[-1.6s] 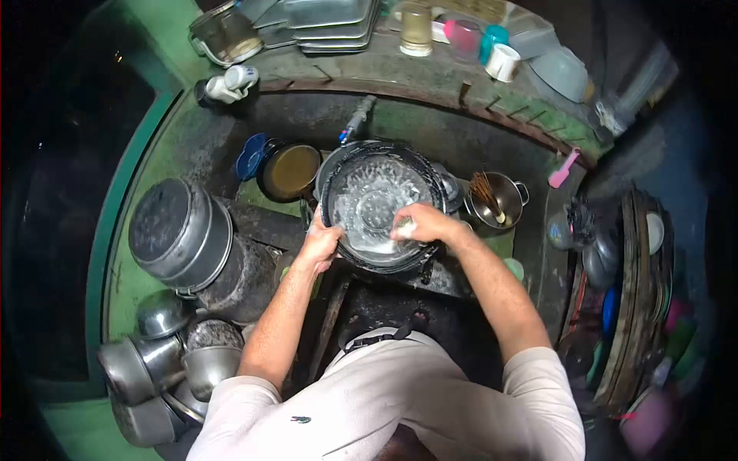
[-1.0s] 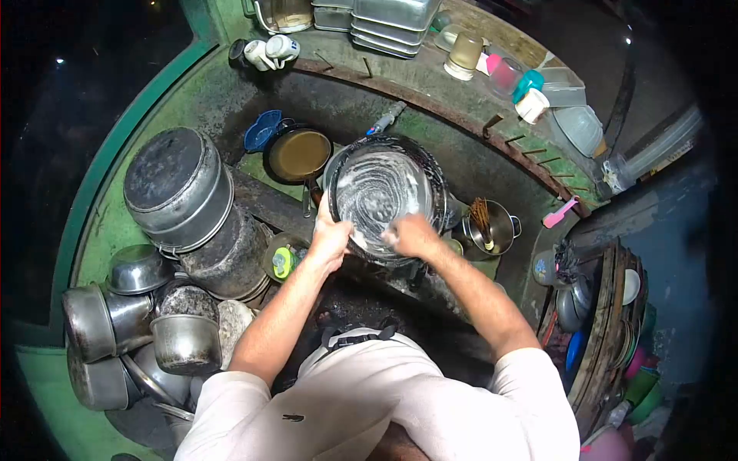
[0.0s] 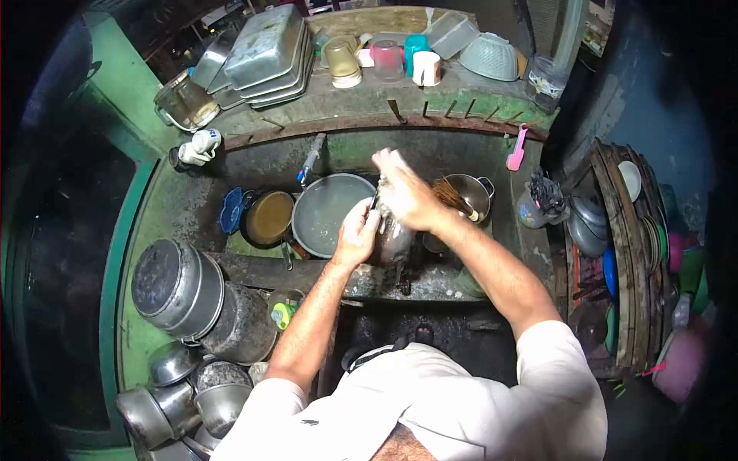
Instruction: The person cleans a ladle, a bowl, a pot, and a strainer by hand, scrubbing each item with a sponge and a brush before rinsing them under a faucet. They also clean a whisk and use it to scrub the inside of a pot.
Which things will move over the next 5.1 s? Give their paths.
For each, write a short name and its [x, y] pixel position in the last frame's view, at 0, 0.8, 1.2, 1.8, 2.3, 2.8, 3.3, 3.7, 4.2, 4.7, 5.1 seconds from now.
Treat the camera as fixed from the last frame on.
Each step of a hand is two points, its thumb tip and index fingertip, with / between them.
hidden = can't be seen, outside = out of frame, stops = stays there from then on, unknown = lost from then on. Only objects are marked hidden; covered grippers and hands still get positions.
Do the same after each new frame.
black soapy bowl-shaped pan: [393, 230] [362, 181] [351, 210] [379, 206] [394, 191] [414, 197] stops
greenish scouring sponge: [384, 190] [401, 212] [403, 210] [413, 256] [508, 275] [485, 224] [469, 220] [471, 214] [473, 274] [481, 269] [409, 245]
bamboo whisk brush: [454, 198] [454, 198] [454, 198] [454, 198] [454, 198] [454, 198] [464, 198] [471, 179] [342, 277] [353, 290] [347, 291]
left hand: [379, 214]/[380, 204] [355, 198]/[364, 189] [328, 223]/[339, 209] [392, 224]/[386, 210] [387, 209]/[394, 207] [411, 220]/[416, 217] [373, 257]/[361, 243] [447, 216]/[442, 185] [347, 285]/[343, 281] [355, 298]/[357, 308] [345, 299]/[345, 310]
right hand: [390, 186]/[385, 157] [404, 205]/[403, 191] [402, 193]/[392, 193] [415, 239]/[408, 239] [513, 260]/[505, 263] [477, 216]/[487, 203] [469, 209]/[470, 198] [460, 197]/[455, 193] [468, 274]/[478, 264] [482, 271]/[484, 258] [411, 245]/[405, 232]

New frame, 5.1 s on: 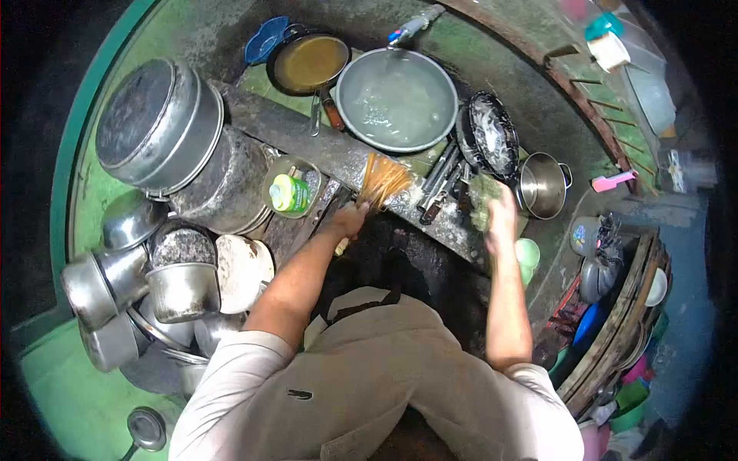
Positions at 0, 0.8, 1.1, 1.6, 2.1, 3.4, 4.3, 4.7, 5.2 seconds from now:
greenish scouring sponge: [483, 198] [357, 193] [405, 159] [408, 166] [460, 178] [428, 154] [513, 196] [516, 206] [557, 195]
bamboo whisk brush: [374, 194] [386, 177] [378, 187] [375, 188] [371, 188] [375, 192] [482, 140] [499, 150] [499, 150]
left hand: [366, 202]/[358, 212] [364, 208]/[362, 212] [367, 206]/[358, 209] [360, 210]/[359, 208] [356, 222]/[340, 193] [358, 215]/[351, 218] [495, 162]/[492, 163] [497, 156]/[484, 139] [387, 180]/[385, 171]
right hand: [487, 200]/[487, 180] [371, 190]/[366, 182] [401, 152]/[406, 145] [410, 158]/[413, 156] [469, 162]/[460, 158] [431, 141]/[430, 139] [505, 199]/[512, 194] [513, 203]/[518, 197] [556, 194]/[559, 193]

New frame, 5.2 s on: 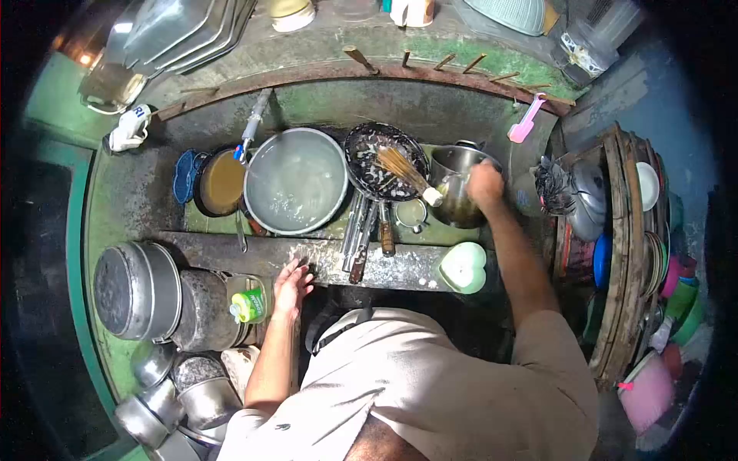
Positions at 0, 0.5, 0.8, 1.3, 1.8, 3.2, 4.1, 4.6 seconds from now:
greenish scouring sponge: [473, 179] [470, 260] [319, 307] [373, 286] [465, 258] hidden [312, 226] [300, 246]
two-handled steel pot: [462, 184] [415, 164] [278, 265] [286, 263] [287, 263] [289, 264] [287, 253] [247, 277]
left hand: [298, 268]/[298, 259] [262, 282]/[272, 266] [233, 271]/[229, 245] [257, 288]/[237, 267] [237, 253]/[217, 238] [250, 257]/[236, 238] [249, 258]/[239, 242] [233, 283]/[231, 264]
right hand: [470, 179]/[475, 175] [447, 243]/[466, 246] [308, 298]/[319, 298] [374, 287]/[375, 274] [452, 261]/[459, 251] [294, 277]/[299, 274] [311, 247]/[314, 238] [262, 288]/[263, 276]

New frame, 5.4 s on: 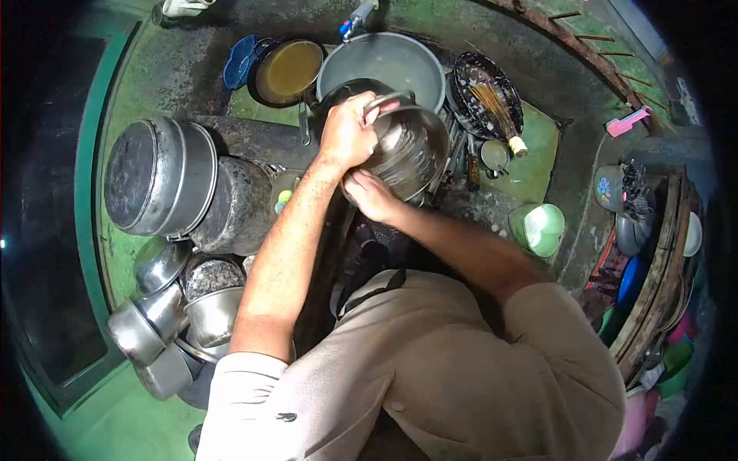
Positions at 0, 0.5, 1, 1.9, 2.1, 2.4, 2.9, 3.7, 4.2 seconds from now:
greenish scouring sponge: [352, 184] [376, 204] [375, 206] [374, 210] [391, 197] [361, 220] [363, 214] [366, 207] hidden
two-handled steel pot: [387, 146] [392, 145] [367, 163] [375, 163] [381, 156] [356, 175] [366, 171] [373, 158] [376, 173]
left hand: [371, 118]/[372, 118] [396, 118]/[405, 82] [335, 139]/[359, 109] [349, 129]/[377, 103] [347, 119]/[365, 93] [352, 175]/[352, 137] [336, 154]/[353, 126] [335, 126]/[327, 93] [364, 151]/[389, 118]
right hand: [342, 199]/[345, 184] [371, 205]/[375, 199] [348, 167]/[350, 157] [367, 227]/[364, 205] [397, 215]/[382, 199] [338, 225]/[339, 220] [330, 177]/[326, 173] [371, 216]/[361, 199] [389, 160]/[389, 145]

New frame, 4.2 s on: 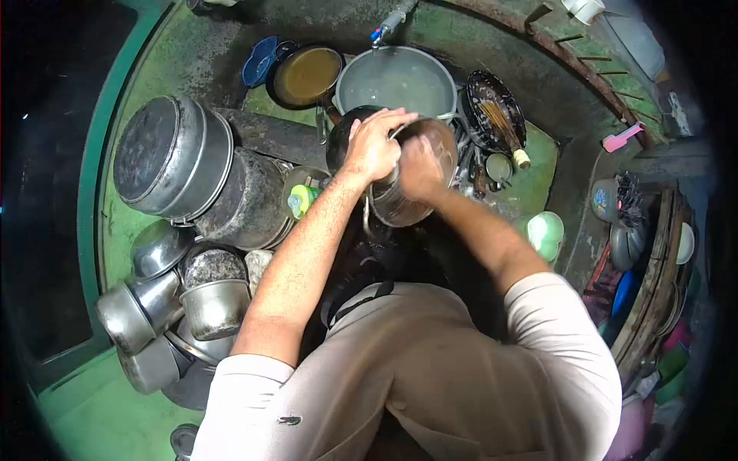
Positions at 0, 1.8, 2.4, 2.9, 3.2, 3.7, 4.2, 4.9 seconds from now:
greenish scouring sponge: hidden hidden [462, 125] [446, 132] [445, 144] [412, 167] [435, 148] [401, 215]
two-handled steel pot: [398, 167] [408, 164] [419, 162] [405, 147] [395, 145] [391, 170] [400, 148] [408, 176]
left hand: [389, 144]/[415, 117] [420, 146]/[419, 123] [435, 136]/[428, 117] [396, 122]/[395, 118] [403, 178]/[404, 156] [410, 124]/[411, 132] [401, 198]/[413, 164] [371, 151]/[371, 144]
right hand: [404, 162]/[404, 148] [371, 156]/[356, 155] [456, 138]/[465, 121] [446, 133]/[449, 119] [448, 141]/[449, 131] [415, 177]/[408, 159] [435, 151]/[431, 138] [397, 223]/[396, 199]

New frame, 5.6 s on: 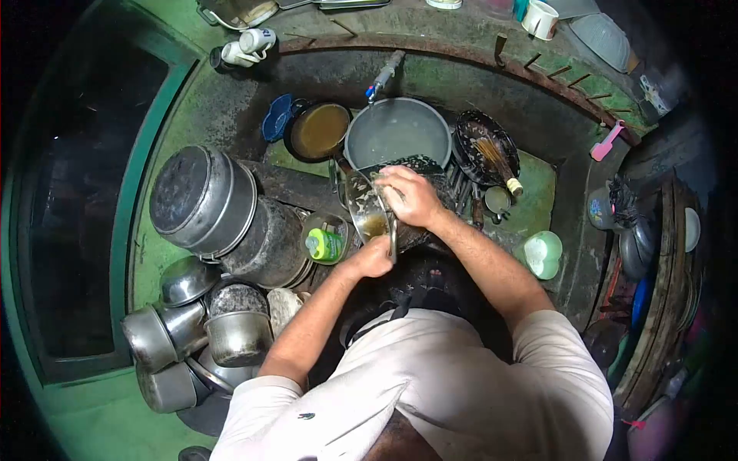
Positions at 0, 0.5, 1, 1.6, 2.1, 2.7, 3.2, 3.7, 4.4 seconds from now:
greenish scouring sponge: [384, 184] [407, 170] [398, 181] [484, 211] [552, 240] [581, 207] [564, 217] [571, 245] [560, 258]
two-handled steel pot: [395, 205] [397, 203] [393, 206] [385, 175] [519, 150] [560, 169] [551, 176] [543, 175] [543, 175]
long-handled metal strainer: [332, 174] [332, 174] [332, 174] [332, 174] [332, 174] [332, 174] [332, 174] [328, 158] [270, 136]
left hand: [385, 256]/[396, 243] [413, 241]/[413, 204] [401, 220]/[399, 197] [355, 181]/[346, 156] [503, 211]/[510, 206] [508, 212]/[523, 198] [340, 197]/[339, 190] [342, 178]/[333, 173] [263, 187]/[278, 172]
right hand: [391, 190]/[382, 183] [414, 163]/[409, 161] [398, 190]/[397, 181] [441, 164]/[433, 163] [563, 188]/[552, 187] [583, 195]/[594, 182] [567, 199]/[564, 198] [584, 225]/[579, 227] [581, 241]/[568, 242]

